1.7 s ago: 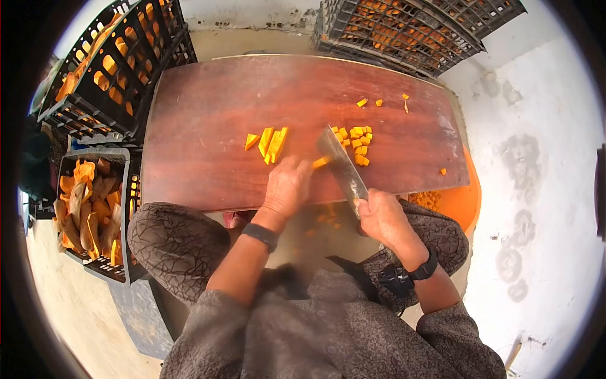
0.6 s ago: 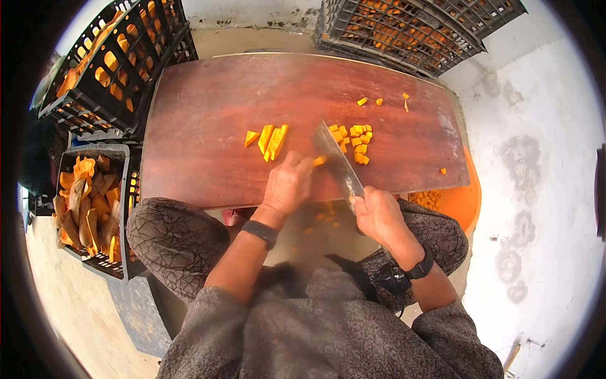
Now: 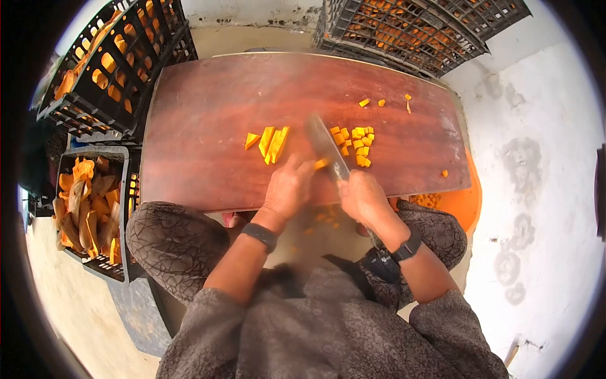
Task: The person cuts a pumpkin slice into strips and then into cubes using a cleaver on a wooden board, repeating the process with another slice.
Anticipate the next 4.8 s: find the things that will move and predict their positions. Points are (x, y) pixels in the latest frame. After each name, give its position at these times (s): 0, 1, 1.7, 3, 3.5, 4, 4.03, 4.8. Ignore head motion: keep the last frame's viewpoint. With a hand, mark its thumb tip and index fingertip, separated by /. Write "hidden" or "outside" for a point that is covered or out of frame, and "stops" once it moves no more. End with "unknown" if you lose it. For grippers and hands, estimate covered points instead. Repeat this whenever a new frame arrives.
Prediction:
steel cleaver: (328, 148) (332, 163) (341, 155) (338, 149) (327, 173) (352, 164) (351, 164) (347, 164)
left hand: (309, 174)/(312, 165) (308, 173)/(309, 171) (310, 172)/(311, 168) (310, 172)/(311, 167) (293, 160)/(296, 155) (283, 162)/(280, 148) (284, 162)/(281, 148) (281, 158)/(279, 150)
right hand: (340, 180)/(350, 183) (347, 200)/(356, 204) (353, 192)/(359, 198) (350, 188)/(353, 195) (345, 211)/(353, 212) (360, 201)/(367, 206) stops

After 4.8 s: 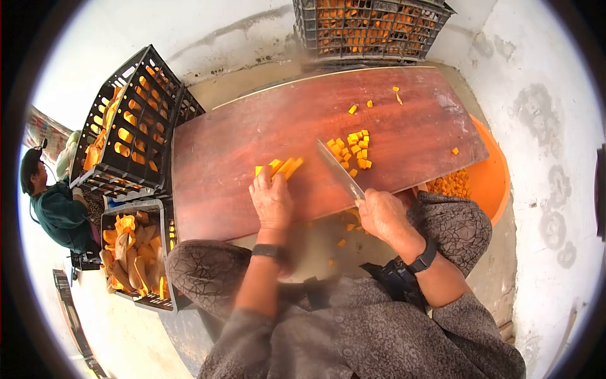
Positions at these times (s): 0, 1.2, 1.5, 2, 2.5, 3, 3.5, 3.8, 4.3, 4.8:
steel cleaver: (340, 171) (344, 168) (344, 169) (339, 169) (335, 174) (327, 172) (330, 154) (330, 162) (326, 169) (328, 169)
orange pumpkin strip: (294, 168) (313, 175) (301, 171) (318, 176) stops
left hand: (283, 181)/(280, 175) (304, 189)/(299, 182) (295, 185)/(290, 180) (311, 189)/(308, 181) stops
right hand: (360, 204)/(367, 208) (361, 202)/(372, 204) (361, 202)/(372, 204) (358, 204)/(372, 207) (355, 208)/(369, 209) (348, 205)/(359, 206) (346, 188)/(354, 193) (350, 195)/(361, 198) (346, 201)/(359, 202) (347, 202)/(359, 204)

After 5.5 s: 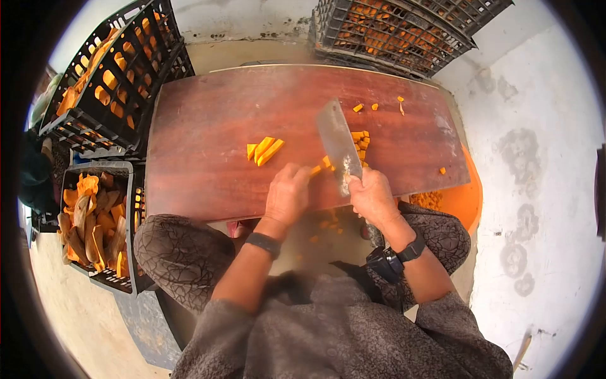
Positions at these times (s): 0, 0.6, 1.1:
steel cleaver: (339, 141) (327, 162) (315, 147)
right hand: (349, 177)/(352, 182) (344, 200)/(354, 202) (330, 184)/(333, 188)

